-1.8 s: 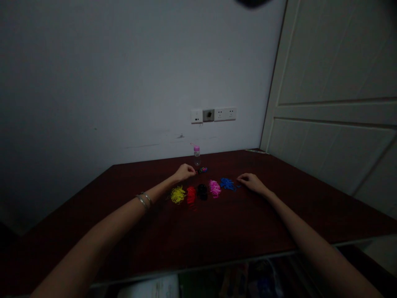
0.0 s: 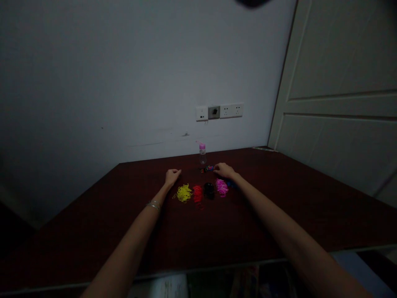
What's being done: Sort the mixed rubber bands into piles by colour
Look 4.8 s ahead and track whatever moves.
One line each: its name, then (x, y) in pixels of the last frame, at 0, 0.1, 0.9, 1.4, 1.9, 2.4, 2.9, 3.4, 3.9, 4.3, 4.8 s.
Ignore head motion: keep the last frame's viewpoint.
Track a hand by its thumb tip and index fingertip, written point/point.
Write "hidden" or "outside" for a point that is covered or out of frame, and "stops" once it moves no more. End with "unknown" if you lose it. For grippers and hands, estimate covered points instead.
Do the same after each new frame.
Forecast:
blue rubber band: hidden (213, 168) (213, 168) (221, 168) (236, 176) hidden hidden hidden hidden hidden hidden
yellow rubber band: hidden hidden hidden hidden hidden hidden hidden hidden (202, 172) (195, 166) (188, 168)
left hand: (180, 170)/(181, 175) (181, 170)/(181, 174) (181, 170)/(181, 175) (181, 170)/(181, 175) (181, 170)/(181, 175) (183, 172)/(182, 175) (195, 172)/(195, 172) (201, 172)/(200, 172) (201, 171)/(201, 172) (193, 165)/(193, 166) (184, 168)/(185, 169)
right hand: (214, 171)/(214, 171) (213, 171)/(213, 171) (213, 167)/(213, 168) (223, 166)/(222, 167) (238, 174)/(236, 175) (244, 172)/(242, 173) stops

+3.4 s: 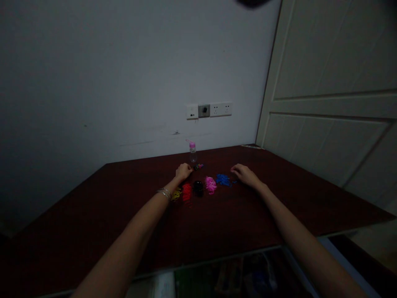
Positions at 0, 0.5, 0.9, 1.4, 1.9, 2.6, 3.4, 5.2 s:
yellow rubber band: hidden (193, 170) (186, 165) (178, 167) (171, 183) hidden hidden hidden
left hand: (192, 171)/(191, 171) (192, 170)/(192, 171) (183, 164)/(184, 166) (174, 168)/(176, 169) (169, 184)/(170, 185) (171, 174)/(174, 174) stops
right hand: (233, 171)/(231, 172) (233, 171)/(231, 172) (232, 171)/(231, 172) (232, 171)/(231, 173) (233, 172)/(232, 173) (233, 173)/(232, 173) (226, 168)/(223, 168) (194, 164)/(195, 167)

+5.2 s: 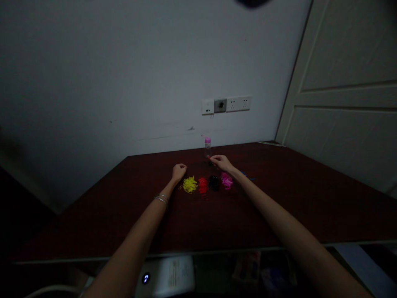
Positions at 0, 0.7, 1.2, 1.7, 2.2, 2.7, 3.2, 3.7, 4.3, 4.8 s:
red rubber band: (208, 158) (204, 176) hidden hidden hidden hidden hidden hidden hidden hidden
left hand: (185, 168)/(187, 168) (185, 168)/(187, 168) (185, 168)/(187, 168) (184, 167)/(186, 167) (196, 162)/(196, 162) (206, 163)/(204, 163) (205, 162)/(205, 162) (205, 163)/(204, 163) (202, 163)/(204, 164) (206, 159)/(206, 161)
right hand: (209, 159)/(210, 162) (206, 174)/(205, 175) (216, 165)/(213, 164) (256, 164)/(254, 163) (254, 169)/(253, 168) stops

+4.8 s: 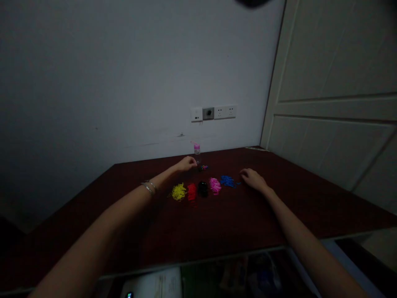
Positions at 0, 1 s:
left hand: (196, 166)/(196, 167) (185, 170)/(185, 171)

